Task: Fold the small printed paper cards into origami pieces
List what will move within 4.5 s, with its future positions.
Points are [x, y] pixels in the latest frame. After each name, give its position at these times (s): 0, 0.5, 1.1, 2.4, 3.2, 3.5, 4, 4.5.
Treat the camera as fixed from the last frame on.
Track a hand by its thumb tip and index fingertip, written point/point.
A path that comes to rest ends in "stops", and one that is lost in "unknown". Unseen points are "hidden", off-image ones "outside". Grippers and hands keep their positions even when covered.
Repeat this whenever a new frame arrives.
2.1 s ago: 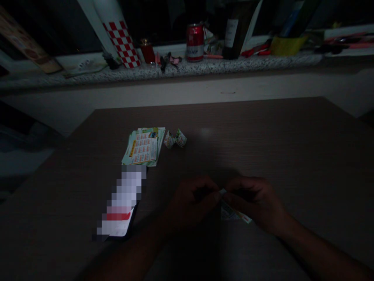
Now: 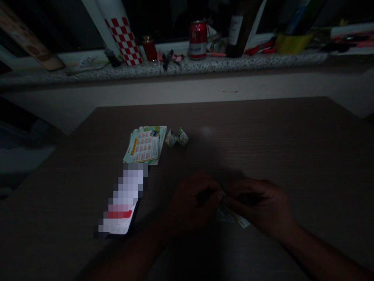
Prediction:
folded printed paper card: [230, 213] [233, 214] [233, 221] [236, 215] [232, 214] [219, 215] [217, 218] [219, 220]
left hand: [221, 195]/[222, 200] [221, 193]/[221, 199] [220, 201]/[223, 206] [226, 203]/[225, 195] [221, 201]/[221, 198] [221, 199]/[222, 198] [223, 199]/[226, 199] [226, 201]/[227, 202]
right hand: [224, 199]/[226, 199] [227, 197]/[228, 203] [224, 202]/[227, 209] [227, 195]/[229, 199] [230, 199]/[230, 202] [225, 207]/[227, 207] [226, 214]/[230, 213] [230, 208]/[237, 216]

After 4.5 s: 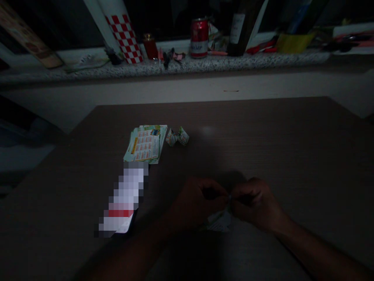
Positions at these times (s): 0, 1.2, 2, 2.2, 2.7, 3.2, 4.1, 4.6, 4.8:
folded printed paper card: [220, 219] [231, 180] [241, 172] [240, 172] [241, 175] [234, 183] [224, 175] stops
left hand: [227, 201]/[228, 201] [224, 186]/[221, 186] [217, 193]/[225, 184] [224, 196]/[227, 191] [224, 193]/[222, 193] [222, 206]/[217, 196] [226, 195]/[224, 191] [229, 194]/[226, 190] [228, 193]/[226, 189]
right hand: [231, 207]/[238, 215] [234, 176]/[235, 187] [232, 179]/[234, 190] [232, 181]/[233, 193] [227, 185]/[232, 197] [224, 195]/[234, 208] [227, 195]/[231, 202] [229, 194]/[233, 198] [228, 194]/[233, 198]

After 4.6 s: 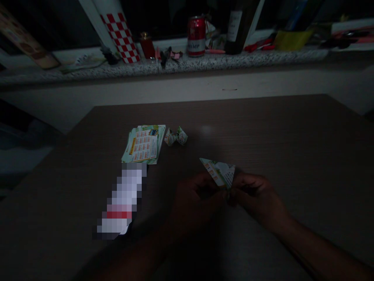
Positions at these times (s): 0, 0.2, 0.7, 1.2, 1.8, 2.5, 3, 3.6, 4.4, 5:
folded printed paper card: [221, 173] [222, 172] [218, 169] [218, 170] [216, 168] [222, 174] [223, 177] [208, 168] [210, 167] [210, 165]
left hand: [228, 194]/[225, 190] [227, 193]/[225, 188] [224, 189]/[221, 186] [226, 190]/[219, 187] [223, 188]/[218, 184] [229, 196]/[224, 186] [231, 197]/[226, 184] [219, 182]/[213, 179] [213, 175]/[207, 159] [211, 174]/[207, 156]
right hand: [227, 193]/[231, 197] [227, 193]/[232, 198] [226, 192]/[230, 196] [225, 193]/[234, 210] [227, 198]/[231, 203] [228, 199]/[236, 209] [230, 202]/[238, 210] [223, 191]/[219, 189] [229, 178]/[226, 174] [222, 172]/[220, 165]

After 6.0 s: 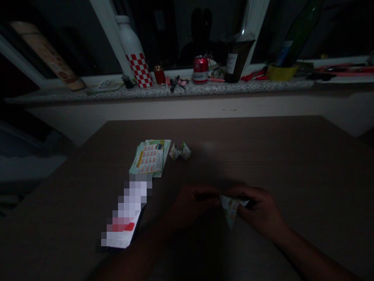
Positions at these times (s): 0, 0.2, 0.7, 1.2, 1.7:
folded printed paper card: [231, 208] [232, 212] [235, 207] [229, 193] [223, 194]
left hand: [221, 204]/[224, 197] [222, 208]/[225, 203] [224, 207]/[223, 207] [218, 195]/[217, 190] [217, 206]/[221, 199]
right hand: [233, 203]/[223, 197] [230, 207]/[224, 199] [227, 203]/[228, 186] [231, 208]/[228, 194] [232, 210]/[225, 203]

